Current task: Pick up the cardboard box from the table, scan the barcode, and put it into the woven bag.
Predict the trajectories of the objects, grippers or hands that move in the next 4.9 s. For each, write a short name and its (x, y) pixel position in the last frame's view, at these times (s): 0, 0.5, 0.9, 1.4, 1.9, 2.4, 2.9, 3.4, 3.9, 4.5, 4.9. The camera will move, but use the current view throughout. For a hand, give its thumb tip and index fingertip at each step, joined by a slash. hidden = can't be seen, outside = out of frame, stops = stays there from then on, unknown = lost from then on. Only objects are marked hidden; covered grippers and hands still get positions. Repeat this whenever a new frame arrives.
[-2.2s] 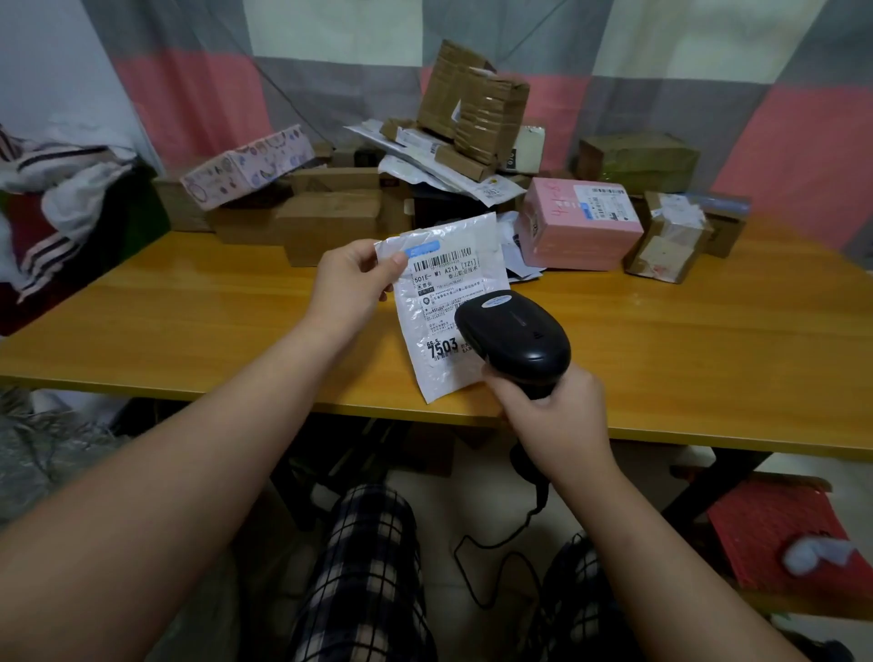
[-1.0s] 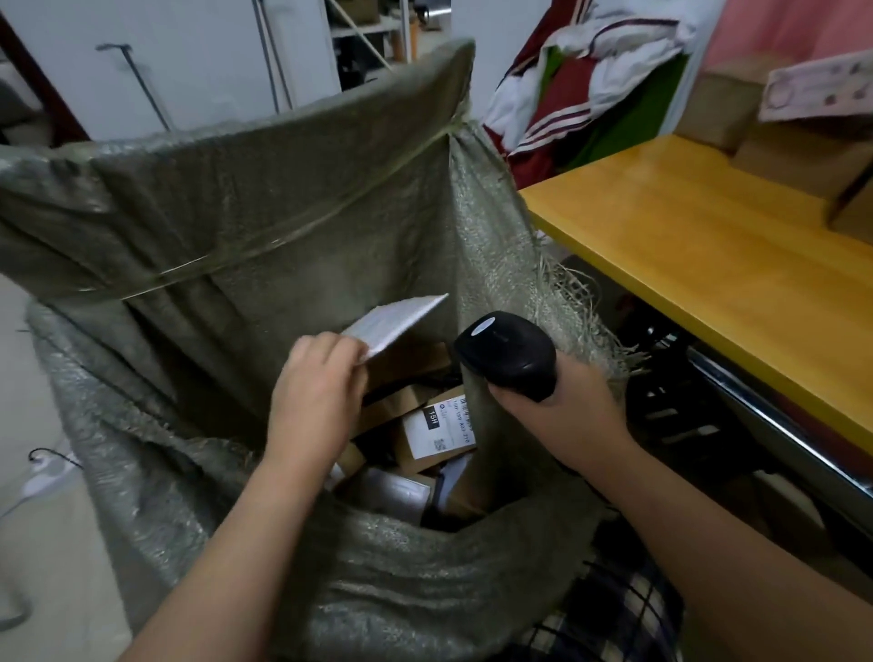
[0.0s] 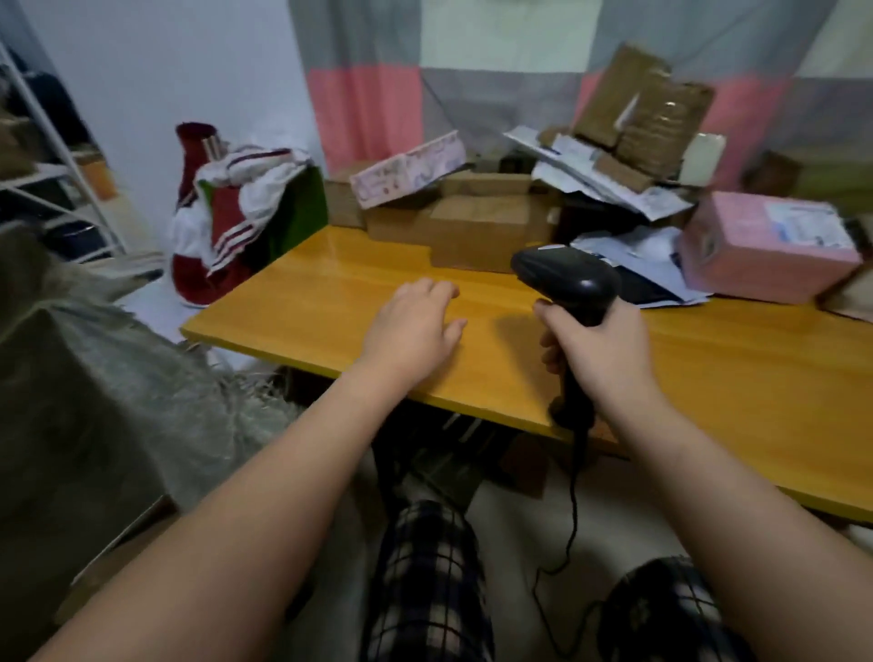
black barcode scanner: (569, 284) (608, 199) (613, 209) (690, 297) (749, 323) (708, 322) (729, 334) (713, 337) (719, 347) (641, 340) (320, 429)
brown cardboard box labeled 102: (480, 232) (489, 231) (510, 246) (558, 303) (589, 347) (595, 306) (595, 300) (595, 300) (593, 300) (543, 270) (159, 451)
left hand: (464, 312)/(454, 285) (480, 194)/(447, 185) (493, 232)/(461, 224) (498, 258)/(480, 284) (505, 277)/(517, 296) (585, 280)/(550, 234) (581, 303)/(576, 215) (580, 305)/(570, 209) (577, 304)/(565, 209) (542, 308)/(488, 217) (214, 512)/(49, 465)
right hand: (536, 301)/(543, 310) (579, 210)/(586, 221) (574, 223)/(583, 227) (634, 310)/(645, 295) (687, 336)/(709, 305) (656, 338)/(667, 310) (678, 362)/(686, 387) (673, 374)/(676, 403) (674, 380)/(684, 412) (595, 378)/(612, 393) (299, 482)/(314, 467)

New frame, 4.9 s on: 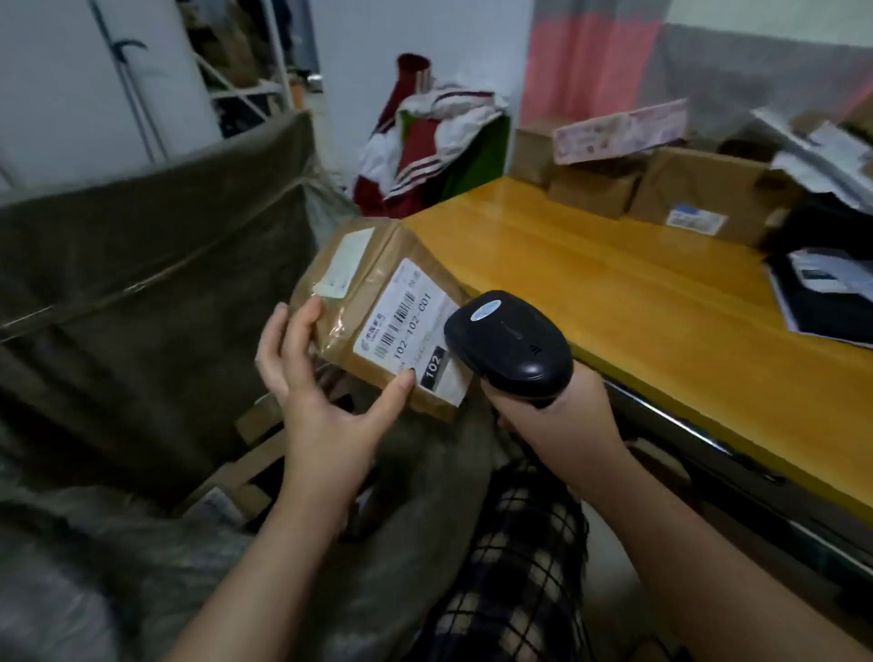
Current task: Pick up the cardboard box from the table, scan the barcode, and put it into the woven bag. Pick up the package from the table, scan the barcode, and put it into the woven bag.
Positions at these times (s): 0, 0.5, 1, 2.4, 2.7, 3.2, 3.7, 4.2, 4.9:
black barcode scanner: (510, 345) (379, 377) (534, 331) outside outside outside outside outside outside
brown cardboard box labeled 102: (389, 317) (328, 490) hidden hidden hidden hidden hidden hidden hidden
black plastic mailer: (829, 300) (829, 300) (829, 300) (848, 307) (847, 359) (866, 406) (833, 413) outside outside
gray mailer labeled 060: (791, 311) hidden hidden outside outside outside outside stops
left hand: (416, 380)/(326, 297) (332, 498)/(327, 441) (440, 364)/(436, 327) (812, 317)/(806, 318) (792, 379)/(764, 374) (847, 416)/(839, 403) (816, 344)/(759, 332) outside outside
right hand: (477, 385)/(497, 376) (362, 407)/(380, 398) (506, 355)/(517, 355) outside outside outside outside outside outside

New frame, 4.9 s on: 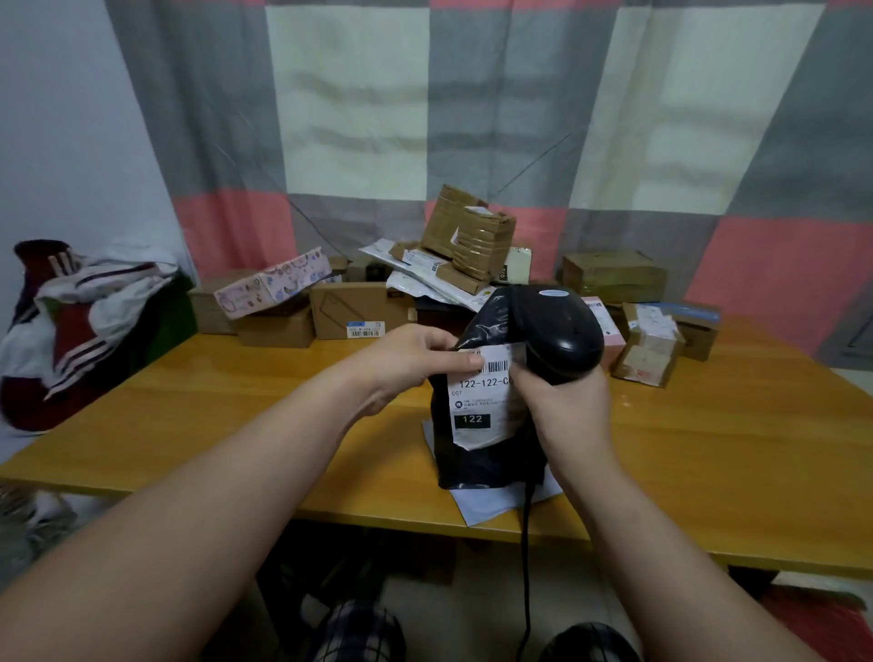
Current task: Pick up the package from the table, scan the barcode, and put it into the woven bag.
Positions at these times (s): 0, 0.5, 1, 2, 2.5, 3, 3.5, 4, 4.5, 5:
black barcode scanner: (557, 333) (520, 352) (505, 378) (493, 375) (230, 443) (13, 650) (124, 579) (467, 445) (571, 447) (546, 410)
black plastic mailer: (484, 396) (456, 379) (451, 369) (442, 358) (54, 460) outside outside stops
gray mailer labeled 060: (494, 494) (494, 494) (494, 494) (494, 494) (494, 494) (494, 494) (494, 494) (494, 494) (477, 477) (379, 416)
left hand: (486, 362)/(476, 367) (434, 329)/(423, 332) (425, 317)/(416, 314) (417, 311)/(411, 312) (17, 437)/(14, 439) outside outside/(7, 644) (380, 477)/(382, 454) (461, 517)/(474, 479) (365, 348)/(378, 340)
right hand: (507, 362)/(526, 332) (496, 391)/(505, 377) (485, 410)/(497, 416) (472, 407)/(488, 416) (205, 494)/(221, 484) outside (106, 626)/(126, 615) (449, 474)/(466, 491) (547, 473)/(569, 493) (513, 434)/(528, 450)

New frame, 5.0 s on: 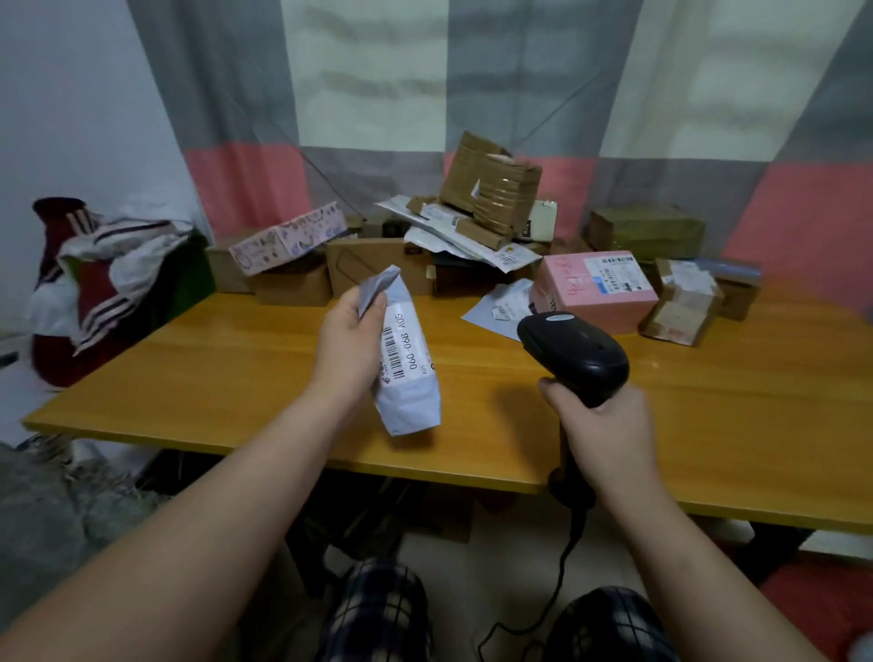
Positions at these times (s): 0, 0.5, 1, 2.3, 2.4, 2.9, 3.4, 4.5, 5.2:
black barcode scanner: (576, 358) (537, 340) (535, 310) (495, 361) (496, 363) (414, 354) (123, 520) (190, 538) (287, 505)
gray mailer labeled 060: (401, 355) (428, 343) (447, 326) (428, 350) (428, 350) (355, 333) outside outside outside
left hand: (384, 294)/(397, 286) (468, 285)/(457, 290) (416, 297)/(362, 264) (387, 335)/(380, 339) (388, 334)/(381, 339) (310, 337)/(305, 341) outside outside (137, 585)/(138, 568)
right hand: (539, 383)/(556, 399) (495, 381)/(535, 318) (499, 339)/(507, 309) (467, 383)/(485, 398) (467, 382)/(483, 393) (385, 381)/(398, 371) (115, 573)/(122, 549) (207, 604)/(197, 524) (290, 562)/(286, 501)

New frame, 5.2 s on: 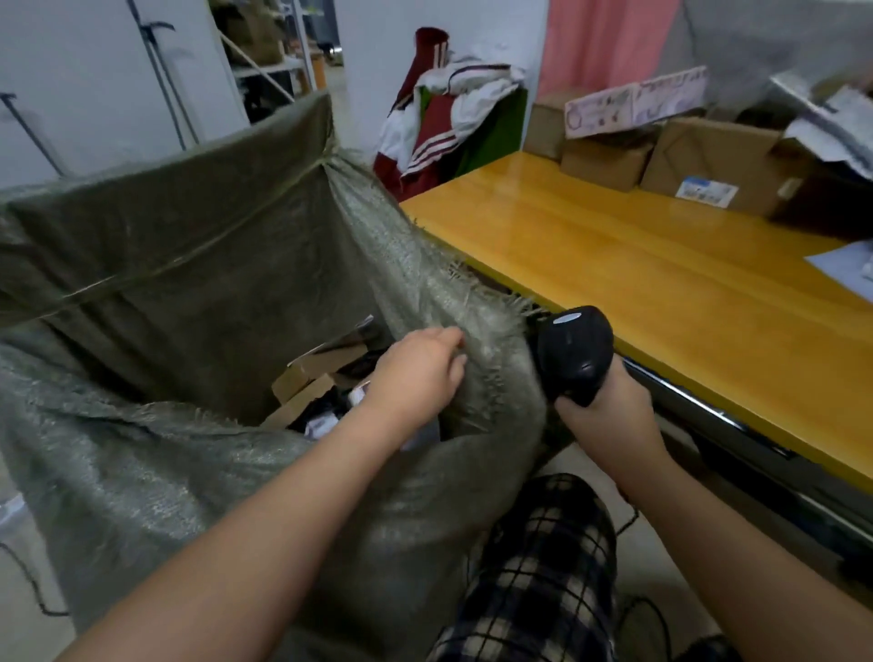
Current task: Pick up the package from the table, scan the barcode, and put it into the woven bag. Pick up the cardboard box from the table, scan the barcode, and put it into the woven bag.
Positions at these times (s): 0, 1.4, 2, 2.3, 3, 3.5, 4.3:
black barcode scanner: (573, 354) outside outside outside outside outside (768, 283)
pink cardboard box: hidden outside outside outside outside outside (710, 222)
left hand: (465, 349)/(462, 339) outside outside/(869, 268) outside outside outside (657, 233)/(596, 195)
right hand: (559, 396)/(572, 349) outside outside outside outside outside (724, 308)/(751, 281)

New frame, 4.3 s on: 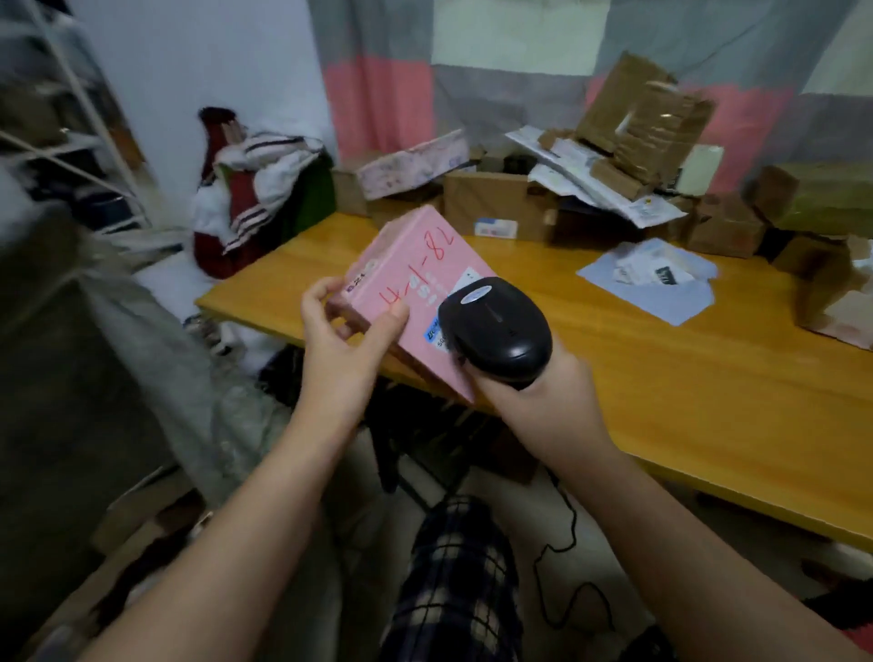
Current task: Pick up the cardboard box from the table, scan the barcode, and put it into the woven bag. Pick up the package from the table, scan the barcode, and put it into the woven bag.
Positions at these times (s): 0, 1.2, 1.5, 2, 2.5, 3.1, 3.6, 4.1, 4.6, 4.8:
black barcode scanner: (495, 330) (291, 458) (367, 407) (704, 310) (819, 318) (819, 324) (700, 326) (710, 337) (701, 359) (696, 371)
pink cardboard box: (416, 300) outside hidden hidden hidden hidden hidden hidden hidden hidden
gray mailer labeled 122: (652, 277) (652, 277) (652, 277) (652, 277) (652, 277) (606, 384) (591, 391) (577, 391) (570, 394) (573, 384)
left hand: (401, 304)/(346, 277) (180, 604)/(141, 543) (257, 464)/(242, 425) (553, 336)/(549, 291) (685, 338)/(658, 309) (610, 365)/(558, 374) (623, 387)/(610, 344) (599, 341)/(582, 323) (601, 335)/(628, 339) (635, 316)/(645, 314)
right hand: (464, 363)/(489, 327) (288, 496)/(286, 451) (344, 444)/(358, 411) (655, 331)/(667, 336) (769, 330)/(786, 347) (763, 339)/(789, 345) (674, 360)/(690, 363) (677, 369)/(686, 370) (681, 388)/(695, 389) (676, 398)/(698, 393)

